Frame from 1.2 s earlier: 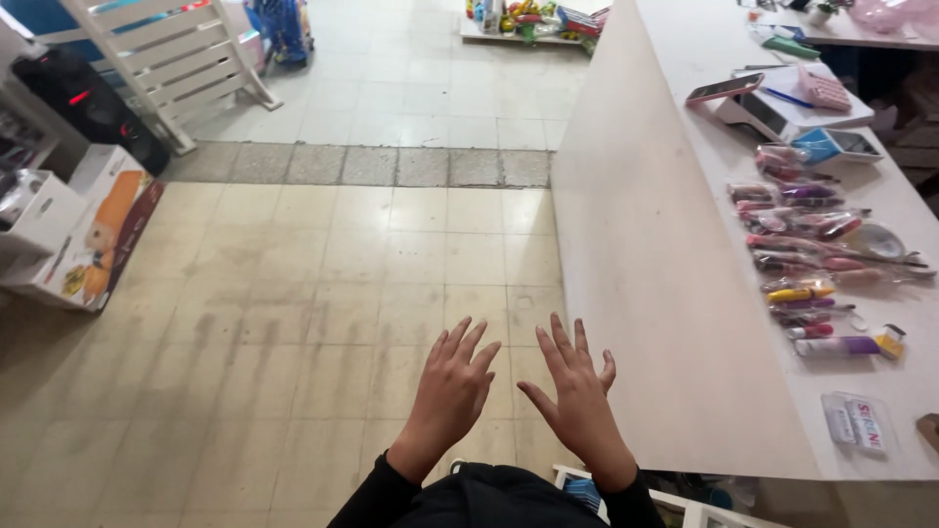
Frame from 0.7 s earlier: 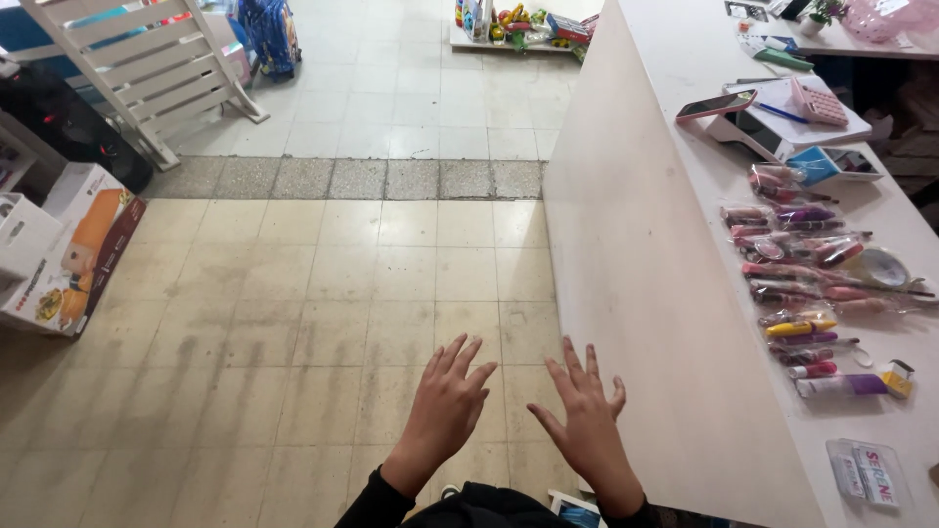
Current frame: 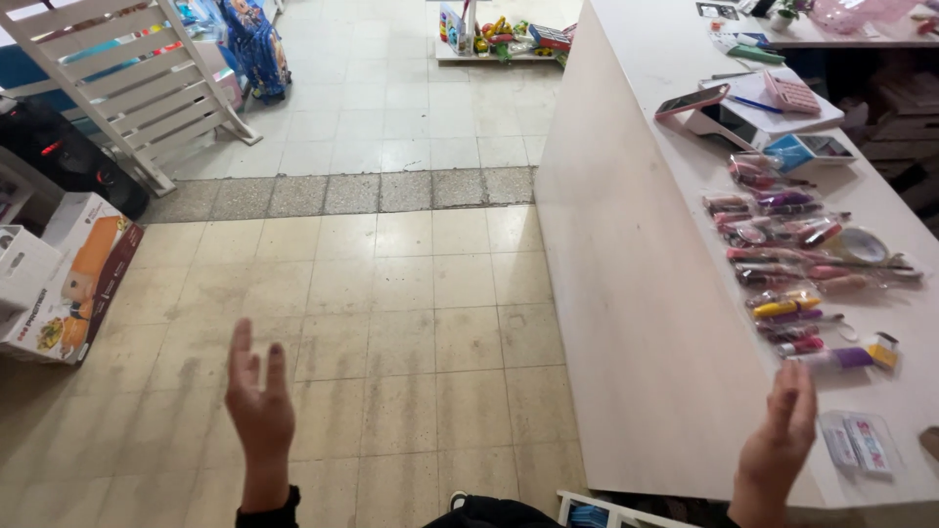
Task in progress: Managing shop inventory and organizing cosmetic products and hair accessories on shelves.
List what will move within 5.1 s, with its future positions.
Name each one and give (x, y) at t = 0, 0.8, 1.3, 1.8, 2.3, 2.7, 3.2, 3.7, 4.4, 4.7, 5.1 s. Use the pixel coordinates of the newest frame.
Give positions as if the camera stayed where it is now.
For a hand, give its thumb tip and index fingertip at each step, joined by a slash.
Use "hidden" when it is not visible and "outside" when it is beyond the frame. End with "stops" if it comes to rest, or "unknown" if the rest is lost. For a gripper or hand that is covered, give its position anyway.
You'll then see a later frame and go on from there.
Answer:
left hand: (275, 345)/(243, 322) (230, 524)/(201, 481) (204, 398)/(181, 366) (85, 256)/(69, 240) outside (138, 127)/(150, 112) (253, 145)/(268, 133) (297, 57)/(305, 48) outside outside outside
right hand: (795, 389)/(802, 366) (380, 467)/(395, 410) (237, 361)/(241, 323) (107, 230)/(106, 212) (11, 147)/(18, 124) (129, 138)/(154, 115) (245, 141)/(279, 127) (293, 60)/(315, 46) outside outside outside

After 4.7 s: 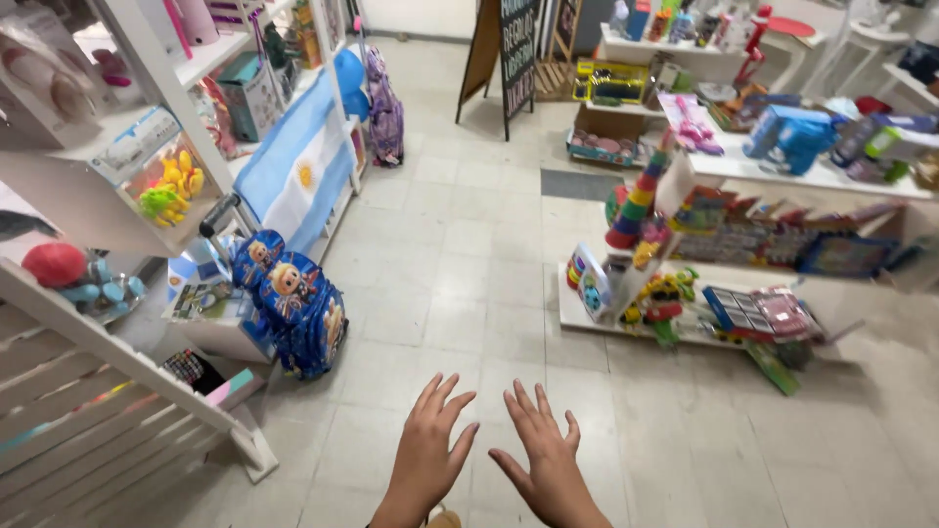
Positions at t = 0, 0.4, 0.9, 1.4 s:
left hand: (476, 424)/(475, 396) (457, 205)/(457, 191) (469, 98)/(469, 91) (428, 26)/(426, 21)
right hand: (491, 451)/(503, 395) (463, 222)/(470, 188) (478, 103)/(483, 84) (440, 24)/(441, 6)

